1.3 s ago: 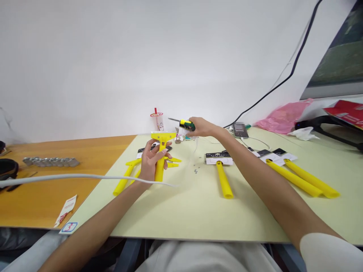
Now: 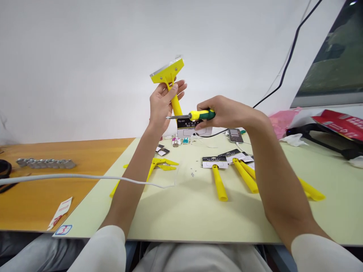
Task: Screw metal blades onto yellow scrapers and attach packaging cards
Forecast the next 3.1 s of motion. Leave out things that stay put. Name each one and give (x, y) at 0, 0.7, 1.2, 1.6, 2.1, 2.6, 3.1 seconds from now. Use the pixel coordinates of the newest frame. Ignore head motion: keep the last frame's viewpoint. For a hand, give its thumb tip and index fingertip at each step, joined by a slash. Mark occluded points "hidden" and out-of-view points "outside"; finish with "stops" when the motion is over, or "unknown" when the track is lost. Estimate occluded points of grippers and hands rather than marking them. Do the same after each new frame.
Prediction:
green and yellow screwdriver: (195, 116) (191, 123) (190, 122) (191, 117) (192, 120) (196, 118) (198, 118)
yellow scraper with blade: (172, 89) (165, 91) (165, 89) (173, 96) (172, 98) (170, 100) (171, 101)
black and white packaging card: (188, 123) (185, 127) (183, 127) (184, 122) (181, 118) stops
left hand: (174, 81)/(176, 79) (170, 81)/(163, 80) (168, 77)/(161, 75) (180, 87)/(171, 86) (181, 89)/(168, 84) (169, 83)/(163, 79) (171, 85)/(169, 83)
right hand: (193, 130)/(210, 119) (198, 129)/(208, 125) (197, 128)/(208, 123) (199, 121)/(206, 119) (199, 119)/(201, 116) (203, 116)/(203, 116) (208, 116)/(205, 115)

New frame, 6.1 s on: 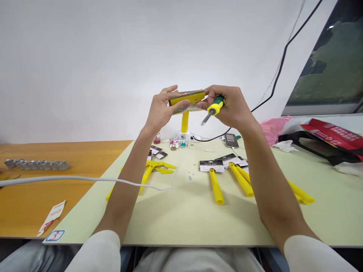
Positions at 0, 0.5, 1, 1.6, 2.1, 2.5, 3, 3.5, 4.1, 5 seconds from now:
green and yellow screwdriver: hidden (224, 97) (226, 89) (231, 84) (223, 100) (218, 108) (218, 115) (207, 122) (220, 111) (219, 107)
yellow scraper with blade: (186, 108) (188, 119) (195, 115) (184, 117) (179, 120) (179, 123) (180, 122) (178, 123) (182, 128) (185, 122)
black and white packaging card: (188, 100) (192, 111) (198, 104) (192, 101) (180, 109) (179, 111) (179, 112) (175, 109) (187, 110) (194, 100)
left hand: (188, 98)/(186, 87) (195, 107)/(192, 108) (190, 113)/(190, 86) (191, 96)/(189, 110) (187, 114)/(189, 118) (187, 121)/(195, 125) (188, 114)/(183, 122) (184, 114)/(184, 117) (193, 123)/(195, 127) (199, 103)/(194, 114)

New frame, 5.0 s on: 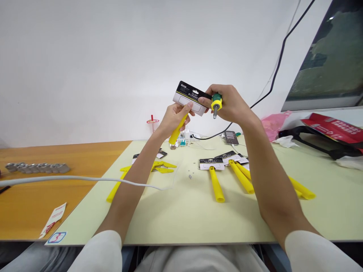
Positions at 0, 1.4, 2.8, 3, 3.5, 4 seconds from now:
green and yellow screwdriver: (216, 104) (211, 127) hidden (218, 145) (209, 149) (155, 156)
yellow scraper with blade: (182, 121) (204, 160) hidden (231, 175) (222, 175) (222, 175)
black and white packaging card: (191, 98) (202, 142) hidden (224, 156) (200, 165) (200, 165)
yellow scraper with card attached: (216, 178) (216, 178) (242, 178) (228, 168) stops
left hand: (196, 101)/(192, 112) (186, 110)/(185, 116) (216, 172)/(209, 165) (210, 167)/(206, 163) (172, 138)/(167, 138) (144, 122)/(139, 125)
right hand: (194, 100)/(207, 103) (203, 143)/(205, 139) unknown

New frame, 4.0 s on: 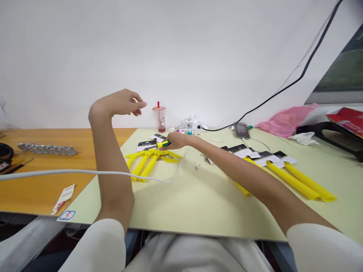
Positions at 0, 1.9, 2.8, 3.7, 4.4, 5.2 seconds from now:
green and yellow screwdriver: (161, 145) hidden (255, 73) (259, 74) (256, 75) (244, 82)
yellow scraper body without blade: (151, 162) (178, 80) (205, 75) (206, 78) (204, 80) (203, 88)
yellow clamp plate: (175, 155) (175, 155) (175, 155) (175, 155) (178, 154) (176, 145)
left hand: (150, 107)/(145, 110) (178, 62)/(171, 72) (167, 152)/(168, 146) (165, 158)/(162, 151) (172, 161)/(173, 153) (175, 150)/(173, 145)

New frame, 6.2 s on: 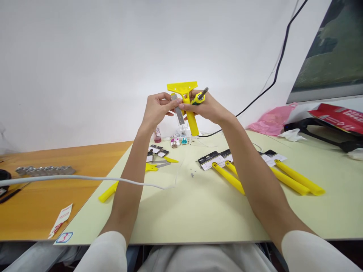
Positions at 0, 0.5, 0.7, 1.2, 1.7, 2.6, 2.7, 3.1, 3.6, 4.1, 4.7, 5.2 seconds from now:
green and yellow screwdriver: (200, 97) (196, 104) (198, 104) (190, 114) (191, 118) (193, 118) (193, 119) (194, 116) stops
yellow scraper body without blade: (187, 104) (186, 106) (188, 106) (187, 116) (188, 122) (192, 128) stops
yellow clamp plate: (176, 102) (182, 111) (182, 112) (182, 124) (183, 129) (188, 134) (188, 134) (189, 133) (189, 133) stops
metal blade: (178, 110) (177, 112) (169, 110) (167, 97) (175, 102) (174, 110) (176, 111) (178, 116) (179, 114) (180, 112) stops
left hand: (185, 98)/(174, 104) (182, 100)/(176, 106) (175, 98)/(168, 105) (172, 96)/(174, 105) (180, 104)/(177, 107) (183, 108)/(179, 113) (183, 110)/(180, 115) (185, 111)/(181, 119) (186, 111)/(180, 121) (182, 105)/(181, 113) (182, 107)/(182, 115) (183, 106)/(183, 111)
right hand: (177, 106)/(187, 104) (176, 111)/(185, 108) (179, 110)/(187, 108) (180, 123)/(185, 120) (182, 127)/(189, 125) (184, 134)/(193, 128) (184, 135)/(193, 128) (185, 135)/(189, 131) (186, 135)/(190, 130) stops

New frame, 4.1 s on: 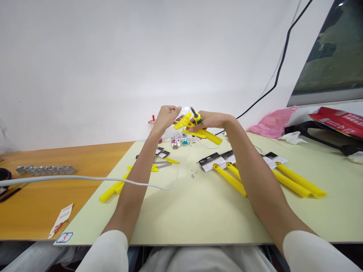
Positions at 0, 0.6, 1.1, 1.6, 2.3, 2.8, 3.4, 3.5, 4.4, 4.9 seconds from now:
yellow scraper body without blade: (196, 129) (196, 129) (196, 128) (197, 128) (200, 131) (202, 132) stops
metal blade: (183, 113) (184, 114) (184, 112) (187, 116) (188, 118) hidden hidden hidden (187, 167) (187, 167)
left hand: (184, 107)/(183, 115) (184, 108)/(184, 116) (185, 107)/(185, 113) (187, 110)/(189, 114) (185, 116)/(186, 120) (196, 118)/(188, 126) (194, 119)/(188, 127) (195, 120)/(188, 128) (196, 127)/(192, 127) (194, 170)/(191, 172)
right hand: (188, 135)/(193, 129) (189, 135)/(194, 131) (188, 134)/(193, 129) (188, 133)/(194, 128) (188, 135)/(194, 129) (192, 136)/(195, 129) (193, 138)/(195, 132) (193, 139)/(195, 132) (196, 140)/(195, 134) (196, 139)/(199, 133)

